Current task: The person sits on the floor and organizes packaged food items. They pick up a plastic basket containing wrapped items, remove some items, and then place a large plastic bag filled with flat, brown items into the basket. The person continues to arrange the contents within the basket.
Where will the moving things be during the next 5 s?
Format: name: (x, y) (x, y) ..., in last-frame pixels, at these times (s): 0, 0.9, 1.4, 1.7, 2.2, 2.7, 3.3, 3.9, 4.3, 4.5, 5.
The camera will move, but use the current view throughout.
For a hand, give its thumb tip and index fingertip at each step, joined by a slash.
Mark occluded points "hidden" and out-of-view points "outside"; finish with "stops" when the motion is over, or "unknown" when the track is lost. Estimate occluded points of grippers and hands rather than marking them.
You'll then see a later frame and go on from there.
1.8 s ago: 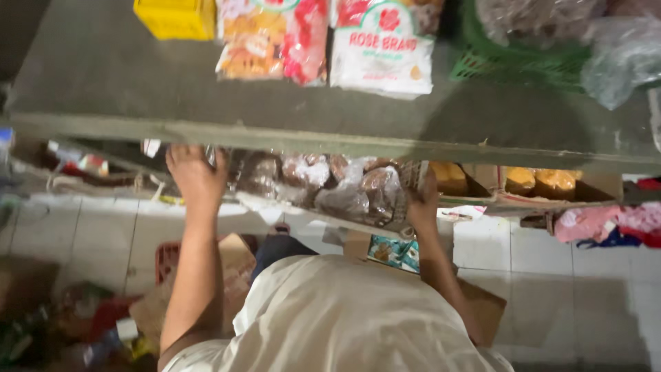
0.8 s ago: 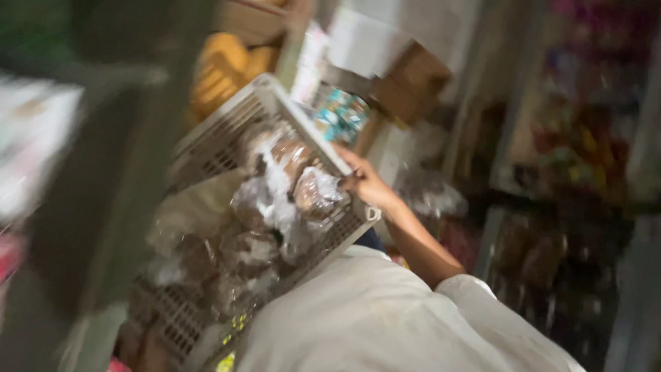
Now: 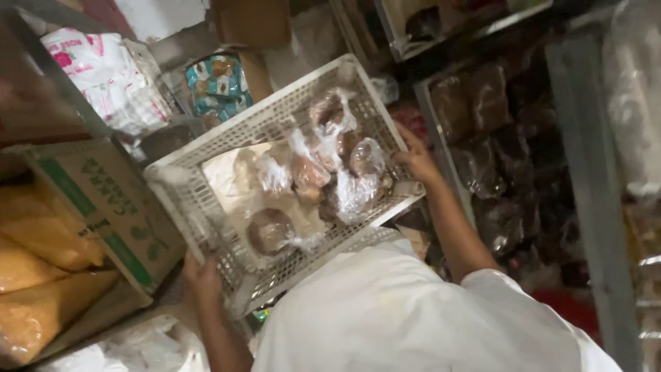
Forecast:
white plastic basket: (289, 184) (282, 131) (283, 156) (280, 153) (296, 162) (301, 157) (303, 151) (306, 152) (310, 165) (314, 172) (305, 163)
left hand: (214, 256)/(202, 242) (227, 158)/(222, 156) (235, 193)/(231, 191) (230, 194)/(227, 192) (227, 195)/(224, 191) (224, 188)/(220, 180) (237, 172)/(231, 163) (239, 171)/(231, 165) (246, 178)/(238, 180) (251, 184)/(247, 186) (247, 178)/(243, 179)
right hand: (396, 161)/(391, 125) (359, 120)/(355, 99) (351, 133)/(350, 119) (348, 138)/(347, 120) (366, 144)/(361, 132) (375, 139)/(367, 120) (367, 131)/(362, 122) (368, 136)/(365, 128) (366, 141)/(366, 138) (361, 149)/(359, 143) (356, 136)/(358, 132)

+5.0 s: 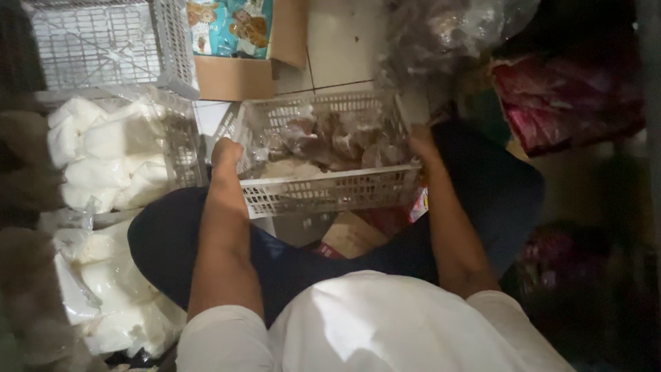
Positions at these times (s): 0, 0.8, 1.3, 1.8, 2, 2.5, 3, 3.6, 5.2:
white plastic basket: (320, 150) (304, 124) (296, 115) (293, 121) (295, 128) (302, 123) (305, 123) (308, 113) (316, 136)
left hand: (238, 143)/(233, 144) (238, 145)/(234, 146) (240, 149)/(233, 148) (256, 165)/(240, 165) (260, 164)/(236, 156) (283, 145)/(278, 130) (318, 186)/(298, 165) (323, 203)/(298, 175) (333, 169)/(313, 153)
right hand: (400, 137)/(404, 133) (382, 121)/(388, 104) (381, 124)/(385, 104) (363, 130)/(378, 115) (361, 132)/(380, 118) (353, 145)/(374, 129) (359, 150)/(363, 147) (353, 145)/(352, 137) outside

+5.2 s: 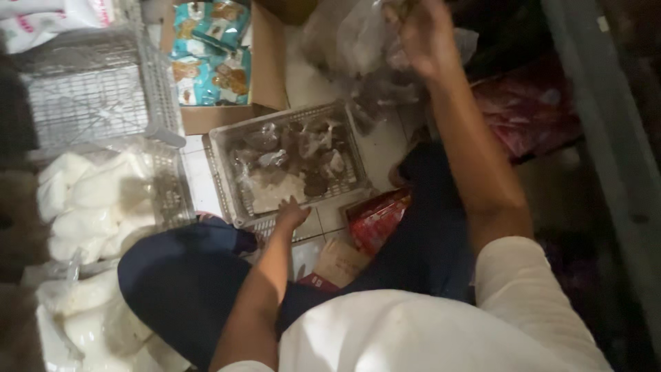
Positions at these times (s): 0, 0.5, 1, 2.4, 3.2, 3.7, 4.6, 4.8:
large clear plastic bag: (351, 36) (335, 75) (369, 109) (275, 144) (246, 83) (322, 81) (292, 87) (273, 96)
stack of brown cardboard pieces: hidden (269, 133) (286, 172) (236, 163) (254, 100) (254, 93) (196, 98) (194, 97)
left hand: (313, 205)/(293, 192) (269, 166)/(254, 159) (257, 151)/(256, 151) (230, 120)/(228, 119) (224, 116)/(229, 103) (205, 134)/(228, 111) (165, 152)/(192, 111) (154, 154)/(183, 112)

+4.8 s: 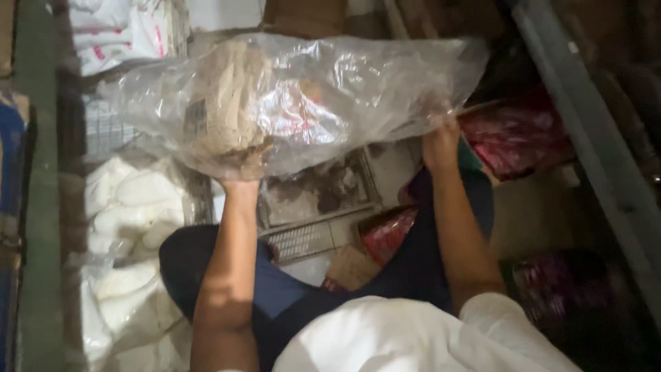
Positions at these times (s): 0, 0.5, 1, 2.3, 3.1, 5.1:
large clear plastic bag: (294, 101) (300, 112) (305, 117) (339, 170) (347, 126) (232, 93)
stack of brown cardboard pieces: (227, 101) (230, 99) (250, 92) (405, 169) (367, 129) (393, 105)
left hand: (190, 147)/(217, 113) (188, 142)/(217, 109) (222, 137)/(235, 125) (210, 142)/(217, 146) (319, 154)/(300, 122) (183, 65)/(175, 46)
right hand: (435, 118)/(439, 99) (395, 133)/(398, 114) (363, 161)/(360, 144) (438, 172)/(435, 162) (372, 122)/(378, 114) (440, 123)/(434, 108)

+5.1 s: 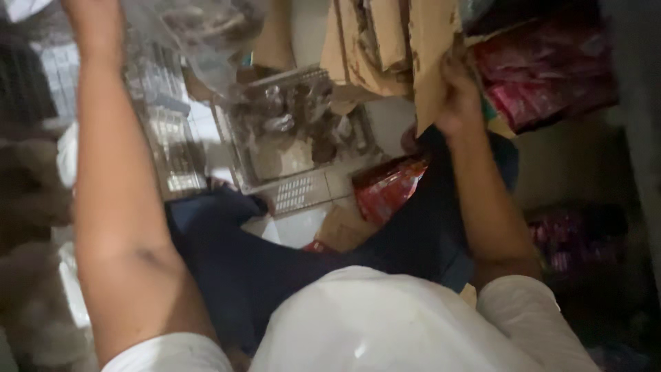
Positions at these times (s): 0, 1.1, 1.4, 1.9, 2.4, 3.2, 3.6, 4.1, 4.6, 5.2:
large clear plastic bag: (196, 36) (233, 72) stops
stack of brown cardboard pieces: (387, 46) (292, 103) (274, 114) (193, 120) (190, 117) (202, 102) (202, 105) (204, 104) (232, 99) (307, 130)
single brown cardboard piece: hidden hidden (280, 110) (263, 107) (309, 134) (302, 138) (302, 138) (302, 138) (302, 138) hidden
plastic-wrapped round brown item: hidden hidden hidden hidden hidden hidden (338, 124) (337, 107) (348, 61) (403, 83)
left hand: (125, 4)/outside (225, 96)/(265, 83) (229, 107)/(240, 94) (145, 105)/(133, 100) (147, 103)/(142, 99) (175, 99)/(163, 83) (175, 101)/(169, 93) (173, 95)/(166, 86) (209, 91)/(202, 78) (289, 134)/(283, 126)
right hand: (446, 69)/(439, 48) (359, 86)/(345, 67) (321, 104)/(318, 98) (325, 97)/(321, 84) (334, 125)/(339, 117) (329, 128)/(330, 125) (343, 125)/(353, 120) (347, 97)/(347, 102) (380, 35)/(376, 41) (423, 54)/(422, 59)

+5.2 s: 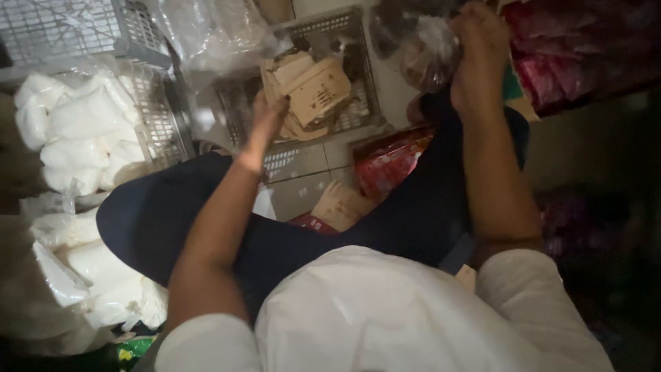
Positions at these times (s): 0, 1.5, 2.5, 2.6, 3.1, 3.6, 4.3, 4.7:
stack of brown cardboard pieces: (305, 95) (329, 98) (326, 101) (330, 103) (324, 105) (334, 101) stops
plastic-wrapped round brown item: (429, 57) (411, 53) (377, 59) (382, 62) (390, 62) (381, 70) (382, 75) (383, 64)
left hand: (284, 99)/(277, 88) (315, 108)/(301, 102) (309, 105)/(308, 96) (310, 105)/(309, 95) (312, 100)/(309, 94) (331, 101)/(314, 82) (318, 78)/(311, 77) (309, 68)/(311, 59)
right hand: (458, 21)/(456, 28) (444, 48)/(441, 54) (406, 49)/(406, 59) (407, 49)/(408, 60) (418, 59)/(419, 68) (413, 64)/(415, 74) (415, 76)/(415, 82) (415, 65)/(418, 73)

